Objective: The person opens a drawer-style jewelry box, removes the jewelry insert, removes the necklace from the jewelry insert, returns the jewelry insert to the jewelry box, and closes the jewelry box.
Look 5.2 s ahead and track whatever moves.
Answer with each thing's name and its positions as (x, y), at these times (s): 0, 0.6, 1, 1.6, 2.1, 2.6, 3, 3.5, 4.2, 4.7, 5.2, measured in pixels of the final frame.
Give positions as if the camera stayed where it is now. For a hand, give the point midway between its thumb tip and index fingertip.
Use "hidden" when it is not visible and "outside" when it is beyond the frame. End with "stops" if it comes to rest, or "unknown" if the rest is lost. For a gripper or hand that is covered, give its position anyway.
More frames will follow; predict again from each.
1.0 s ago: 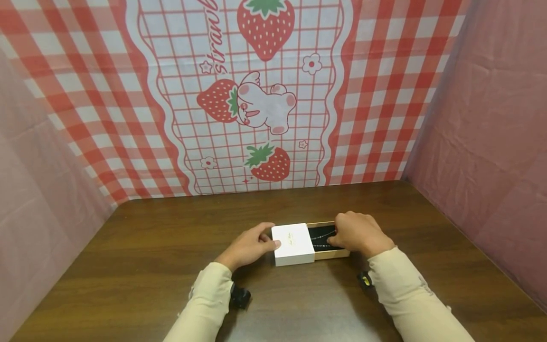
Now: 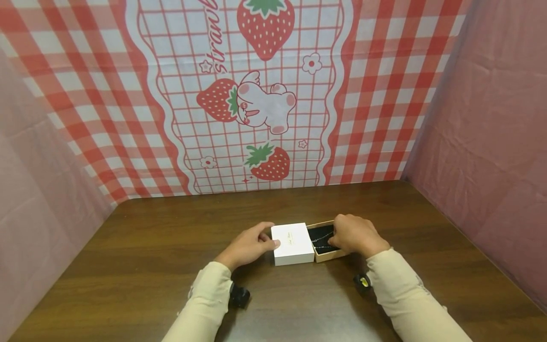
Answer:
black jewelry insert: (323, 238) (323, 239) (324, 238) (325, 237) (326, 235) (327, 233) (327, 231) (325, 225) (321, 220) (318, 219) (314, 220)
silver necklace: (320, 242) (320, 243) (321, 243) (322, 241) (322, 238) (323, 235) (322, 233) (321, 227) (317, 226) stops
right hand: (340, 242) (338, 241) (338, 237) (340, 233) (342, 229) (343, 226) (343, 223) (341, 217) (335, 207) (331, 205) (326, 206)

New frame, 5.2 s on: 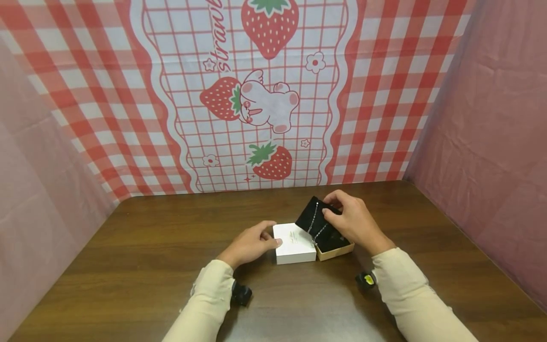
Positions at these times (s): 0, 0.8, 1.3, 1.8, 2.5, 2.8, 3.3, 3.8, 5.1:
black jewelry insert: (316, 219) (311, 222) (310, 222) (307, 226) stops
silver necklace: (315, 227) (310, 230) (309, 231) (307, 233) stops
left hand: (284, 231) (282, 227) (273, 218) (276, 215) (294, 217) stops
right hand: (329, 205) (323, 206) (321, 208) (316, 212) stops

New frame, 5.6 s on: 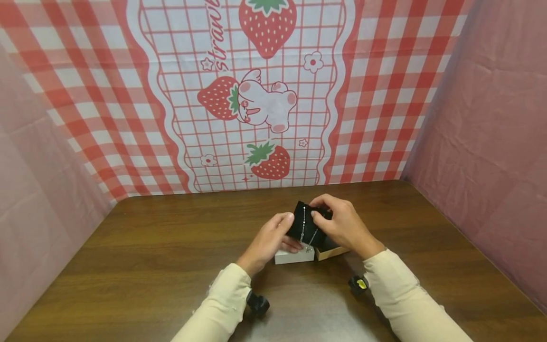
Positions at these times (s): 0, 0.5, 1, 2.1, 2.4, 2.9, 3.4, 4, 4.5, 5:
black jewelry insert: (307, 223) (306, 222) (306, 223) (309, 217) (311, 216) (313, 218) (316, 221) (316, 224) (309, 233) (303, 235)
silver necklace: (307, 233) (306, 232) (306, 232) (304, 226) (304, 225) (305, 225) (304, 222) (301, 219) (294, 217) (287, 212)
left hand: (300, 216) (306, 223) (305, 224) (298, 217) (298, 220) (301, 218) (299, 213) (292, 207) (281, 200) (272, 195)
right hand: (316, 209) (317, 208) (317, 208) (322, 203) (324, 203) (323, 204) (321, 204) (317, 204) (308, 213) (305, 218)

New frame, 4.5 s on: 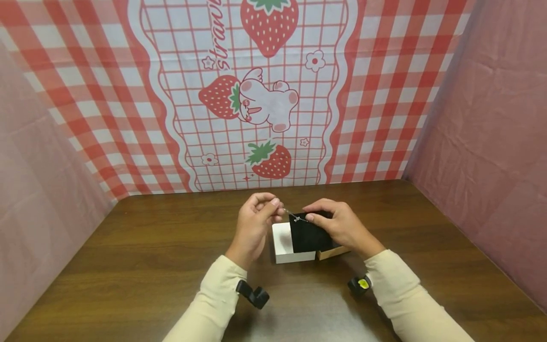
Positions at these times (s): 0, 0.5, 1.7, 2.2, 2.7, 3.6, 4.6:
black jewelry insert: (310, 233) (304, 235) (304, 237) (304, 241) (305, 245) (307, 239) (310, 227)
silver necklace: (295, 217) (288, 212) (282, 207) (279, 209) (274, 210) (268, 205) (264, 200)
left hand: (282, 199) (273, 195) (257, 186) (253, 185) (247, 184) (238, 182) (232, 180)
right hand: (309, 213) (306, 217) (305, 216) (304, 221) (301, 224) (306, 219) (316, 205)

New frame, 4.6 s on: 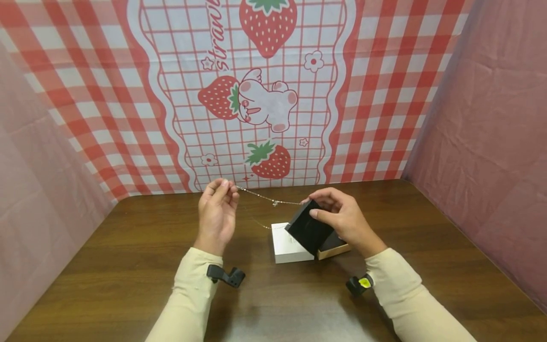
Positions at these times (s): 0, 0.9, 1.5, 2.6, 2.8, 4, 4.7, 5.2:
silver necklace: (263, 199) (249, 221) (244, 221) (222, 225) (223, 226) (226, 236) stops
left hand: (232, 180) (226, 176) (224, 175) (209, 173) (210, 174) (214, 185) (223, 190) (229, 198)

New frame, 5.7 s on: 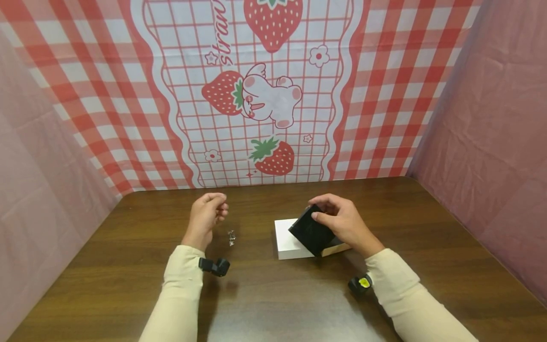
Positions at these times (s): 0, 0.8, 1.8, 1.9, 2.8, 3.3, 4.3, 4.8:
black jewelry insert: (312, 230) (310, 232) (310, 231) (310, 231) (310, 231) (310, 231) (314, 226) (320, 222)
left hand: (232, 197) (233, 202) (235, 209) (236, 211) (236, 217) (237, 216) (245, 216) (249, 217)
right hand: (315, 209) (315, 211) (316, 211) (316, 211) (316, 211) (316, 210) (321, 203) (328, 199)

